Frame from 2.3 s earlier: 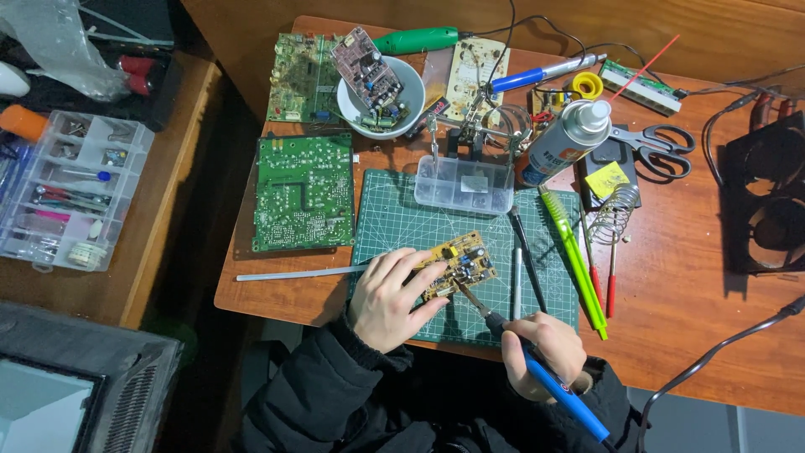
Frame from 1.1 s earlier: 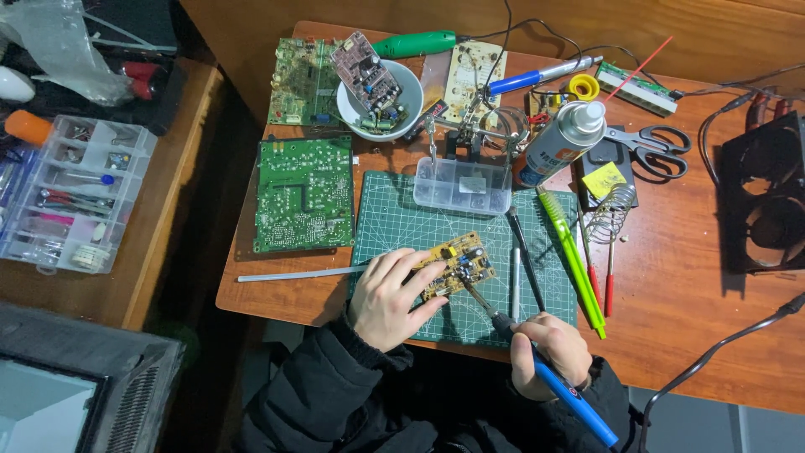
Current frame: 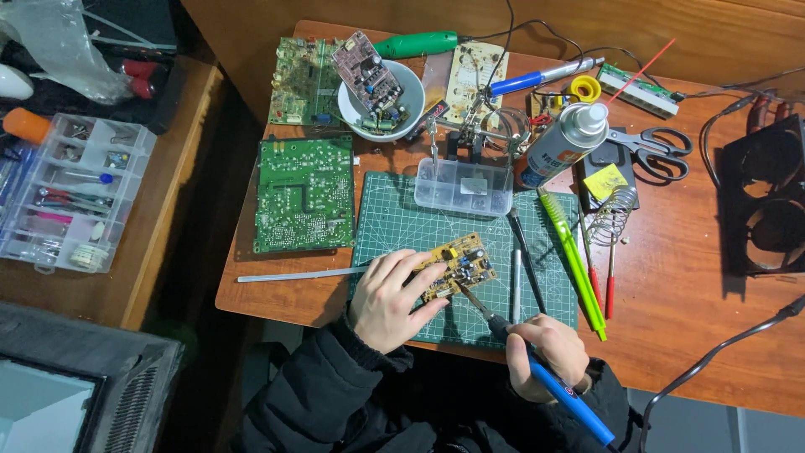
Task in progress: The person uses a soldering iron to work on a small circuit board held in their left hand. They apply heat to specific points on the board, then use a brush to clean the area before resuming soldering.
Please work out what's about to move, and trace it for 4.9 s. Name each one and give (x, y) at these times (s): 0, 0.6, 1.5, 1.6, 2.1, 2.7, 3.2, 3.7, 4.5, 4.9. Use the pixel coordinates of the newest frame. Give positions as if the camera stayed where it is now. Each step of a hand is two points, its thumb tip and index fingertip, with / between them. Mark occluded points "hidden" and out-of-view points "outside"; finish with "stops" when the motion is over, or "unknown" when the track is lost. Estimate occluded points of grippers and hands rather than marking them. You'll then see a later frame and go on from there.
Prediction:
blue soldering iron with black collar: (538, 371) (537, 370) (537, 372) (537, 372) (540, 374) (555, 380) (556, 381) (559, 382) (564, 381) (549, 375)
left hand: (447, 297)/(442, 266) (447, 295)/(444, 264) (447, 294)/(443, 265) (446, 295)/(443, 266) (446, 295)/(442, 266) (445, 295)/(443, 265) (445, 296)/(443, 262) (444, 295)/(446, 264) (438, 292)/(462, 273) (443, 294)/(448, 254)
right hand: (513, 332)/(512, 333) (509, 332)/(508, 333) (511, 333)/(509, 332) (513, 332)/(511, 333) (514, 333)/(512, 334) (536, 346)/(529, 342) (540, 346)/(530, 341) (540, 342)/(531, 339) (556, 350)/(547, 339) (527, 337)/(517, 332)

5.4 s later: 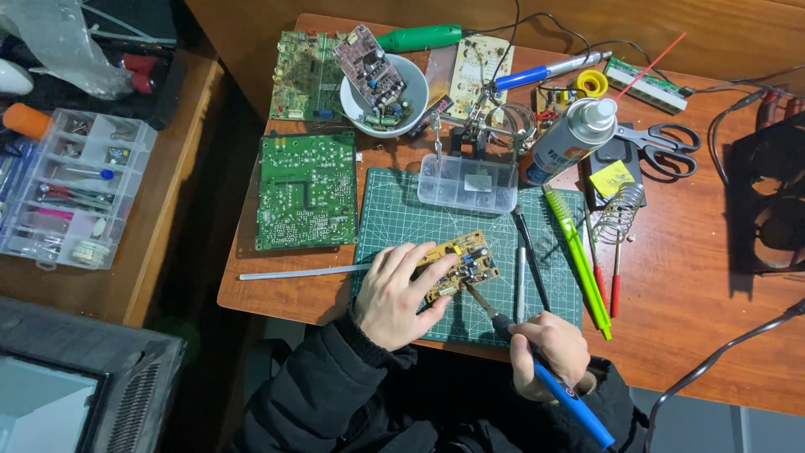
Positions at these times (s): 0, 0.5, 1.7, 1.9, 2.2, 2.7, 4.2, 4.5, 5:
blue soldering iron with black collar: (542, 372) (542, 371) (545, 371) (545, 371) (549, 373) (561, 374) (638, 288) (642, 295) (627, 270)
right hand: (517, 334)/(512, 332) (517, 334)/(512, 332) (523, 332)/(516, 332) (523, 330)/(516, 332) (527, 334)/(520, 333) (542, 338)/(534, 334) (634, 267)/(654, 251) (634, 292)/(649, 278) (544, 310)/(559, 301)

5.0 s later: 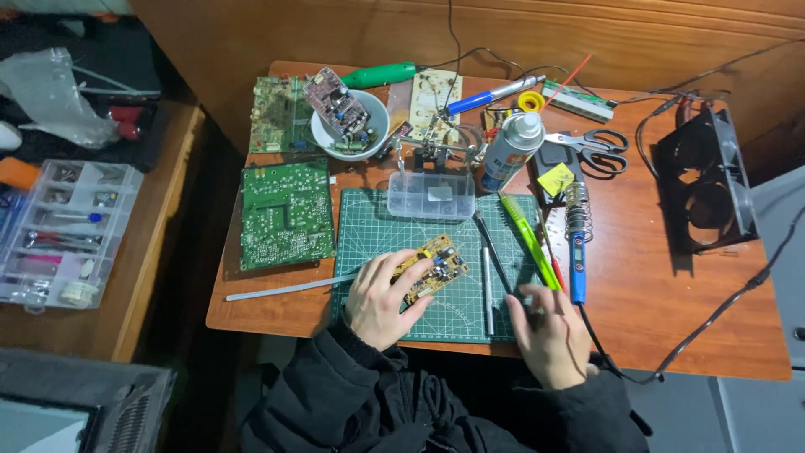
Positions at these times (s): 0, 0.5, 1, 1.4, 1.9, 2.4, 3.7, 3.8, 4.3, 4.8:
small yellow circuit board: (428, 268) (426, 268) (423, 266) (423, 264) (422, 248) (422, 245) (425, 241) stops
thin black brush: (494, 257) (499, 251) (493, 250) (490, 262) (462, 276) (472, 266) (468, 286) stops
translucent glue stick: (292, 288) (292, 288) (292, 288) (292, 288) (292, 288) (291, 291) (283, 263) stops
left hand: (429, 292)/(428, 261) (419, 299)/(410, 260) (413, 292)/(410, 253) (408, 291)/(412, 251) (409, 272)/(413, 234) (404, 276)/(413, 235) (405, 266)/(411, 234) (403, 266)/(411, 234) (402, 260)/(411, 235) (404, 257)/(409, 235)
right hand: (510, 301)/(522, 291) (502, 276)/(510, 276) (500, 277)/(512, 279) (476, 298)/(472, 254) (454, 282)/(443, 264) (468, 270)/(453, 265) (463, 289)/(447, 283) (470, 291)/(452, 284) (462, 291)/(446, 287) (468, 290)/(455, 298)

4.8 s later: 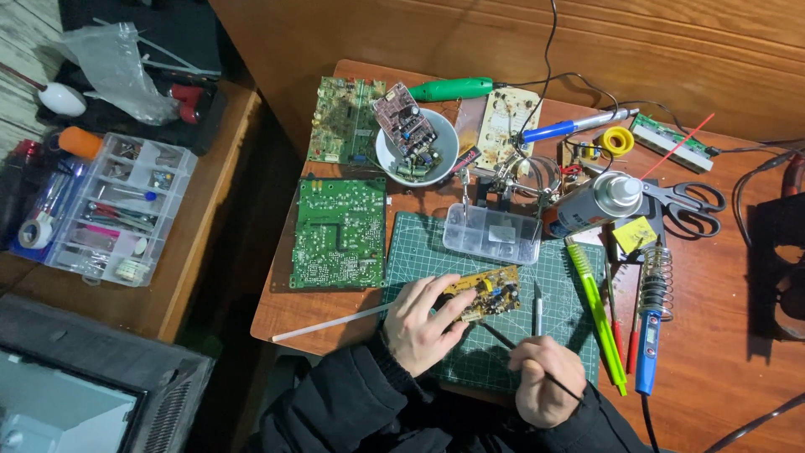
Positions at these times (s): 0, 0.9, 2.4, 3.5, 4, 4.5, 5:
small yellow circuit board: (482, 293) (468, 296) (521, 314) (492, 353) (484, 335) (480, 327) (479, 320)
blue soldering iron with black collar: (649, 340) (649, 340) (649, 340) (649, 340) (649, 340) (660, 352) (654, 356)
thin black brush: (530, 360) (535, 345) (506, 328) stops
left hand: (460, 308)/(471, 291) (461, 313)/(467, 293) (472, 315)/(458, 266) (488, 383)/(494, 323) (476, 361)/(475, 307) (475, 354)/(471, 302) (476, 347)/(470, 299)
right hand: (528, 364)/(509, 361) (522, 349)/(520, 331) (532, 347)/(550, 314) (547, 338)/(548, 301) (611, 341)/(603, 314) (647, 353)/(665, 324) (642, 356)/(656, 333)

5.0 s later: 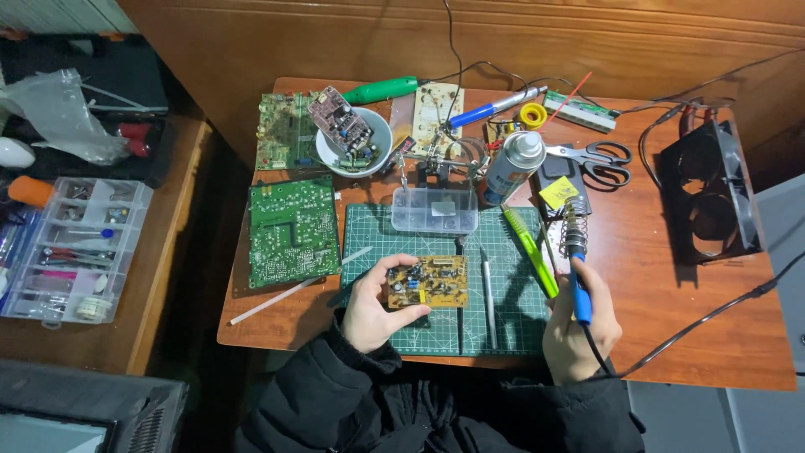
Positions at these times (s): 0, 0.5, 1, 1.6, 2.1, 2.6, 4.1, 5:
small yellow circuit board: (426, 282) (421, 280) (410, 272) stops
blue soldering iron with black collar: (580, 283) (621, 358) (552, 292) (540, 317) (528, 321) (522, 322) stops
left hand: (428, 308)/(416, 264) (421, 305)/(409, 263) (412, 296)/(400, 256) stops
right hand: (567, 283)/(576, 262) (625, 357)/(638, 355) (576, 293)/(550, 266) (527, 299)/(517, 293) (504, 301)/(504, 300) (499, 299)/(499, 299) (499, 306)/(498, 302) (497, 308)/(498, 302)

